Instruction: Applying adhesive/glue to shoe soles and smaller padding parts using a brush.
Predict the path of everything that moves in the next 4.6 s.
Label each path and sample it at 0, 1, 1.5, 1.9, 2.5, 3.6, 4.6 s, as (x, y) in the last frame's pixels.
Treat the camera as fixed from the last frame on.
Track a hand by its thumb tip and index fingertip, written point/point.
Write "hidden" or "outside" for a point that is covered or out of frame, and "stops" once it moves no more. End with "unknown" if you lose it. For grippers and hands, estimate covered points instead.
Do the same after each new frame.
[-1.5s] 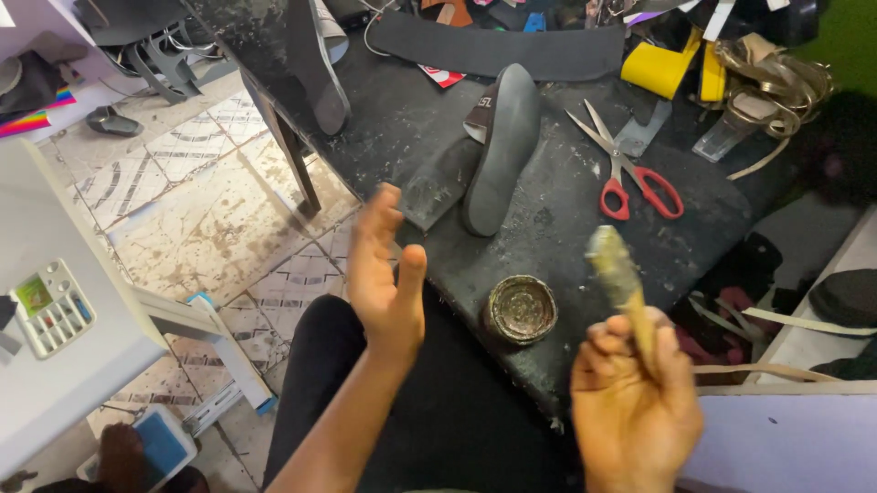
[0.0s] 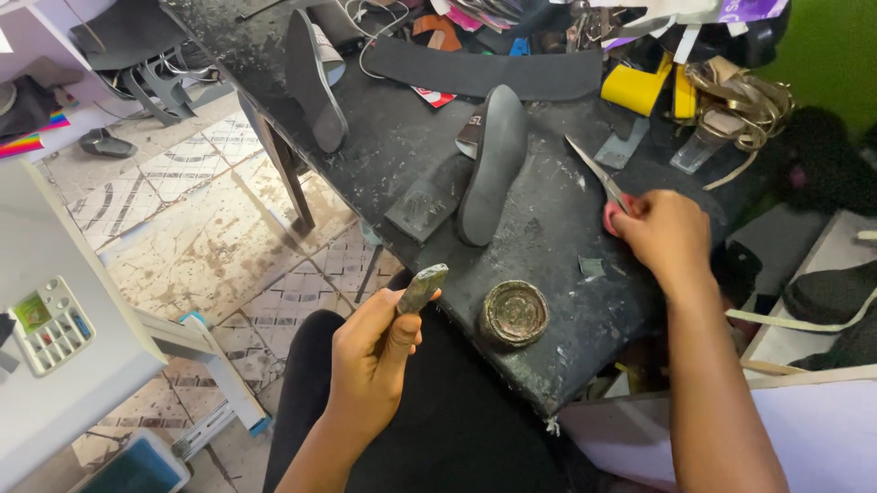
wooden-handled glue brush: (410, 301) (401, 350) (399, 355) (403, 346) (405, 317) (615, 304) (640, 307)
red-handled scissors: (611, 189) (626, 331) (630, 335) (620, 324) (640, 198) (625, 200) (625, 200)
left hand: (418, 316)/(432, 293) (391, 341)/(408, 359) (393, 345)/(395, 354) (400, 340)/(400, 351) (393, 319)/(414, 328) (509, 339)/(481, 259) (516, 291)/(526, 289)
right hand: (612, 214)/(635, 219) (631, 386)/(658, 333) (665, 390)/(675, 351) (635, 383)/(661, 326) (625, 249)/(667, 224) (678, 313)/(642, 309) (697, 312)/(662, 311)

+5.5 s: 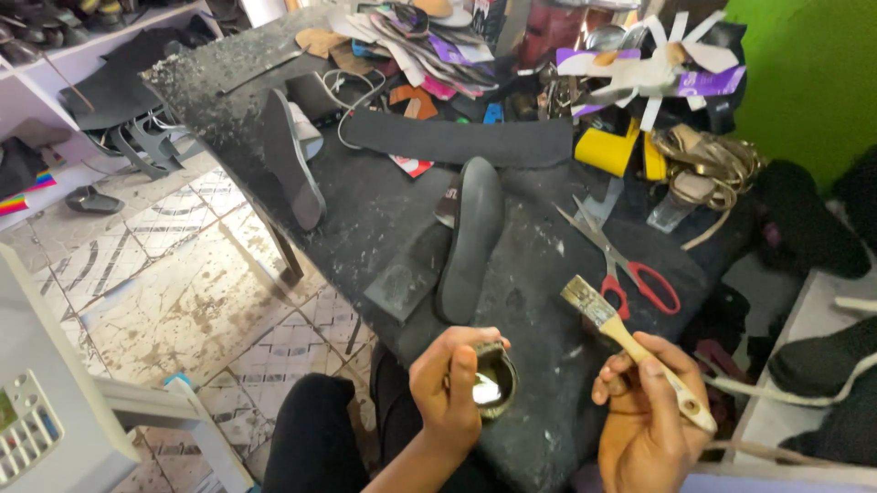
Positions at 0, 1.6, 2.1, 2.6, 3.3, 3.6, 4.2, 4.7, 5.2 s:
wooden-handled glue brush: (628, 342) outside outside outside (705, 146) (716, 329) (664, 435) (576, 479) (531, 438)
small round glue tin with lid: (486, 379) hidden hidden hidden (511, 384) (506, 398) (503, 408) (500, 413) (497, 414)
right hand: (656, 364)/(647, 340) outside outside outside (798, 96)/(720, 108) (846, 299)/(726, 316) (705, 435)/(676, 423) (571, 468)/(584, 458) (509, 434)/(517, 430)

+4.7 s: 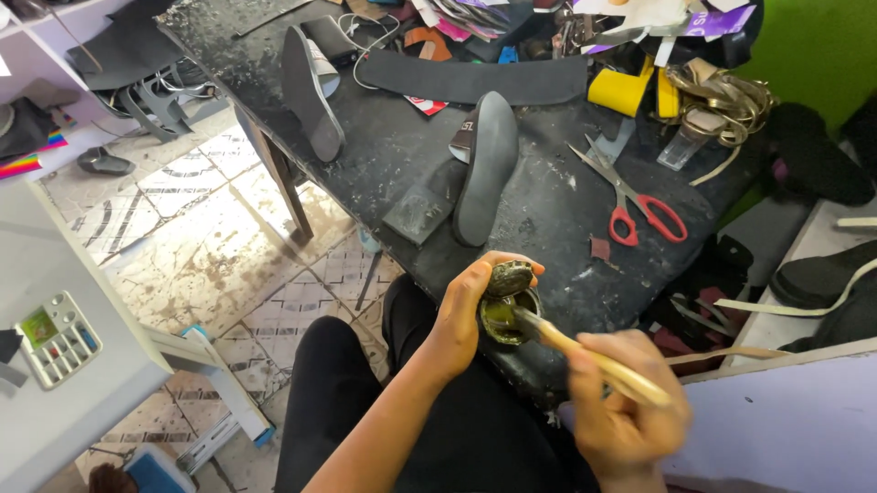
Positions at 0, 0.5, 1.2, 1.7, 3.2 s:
wooden-handled glue brush: (582, 356) (539, 326) (606, 301) (595, 306) (869, 208)
small round glue tin with lid: (508, 307) (506, 307) (506, 302) (520, 296) (532, 276)
left hand: (476, 262)/(531, 267) (481, 266)/(534, 271) (476, 257)/(531, 264) (491, 248)/(542, 253) (547, 296)/(546, 248)
right hand: (578, 346)/(591, 337) (518, 323)/(526, 318) (645, 290)/(635, 295) (640, 289)/(627, 308) outside/(858, 276)

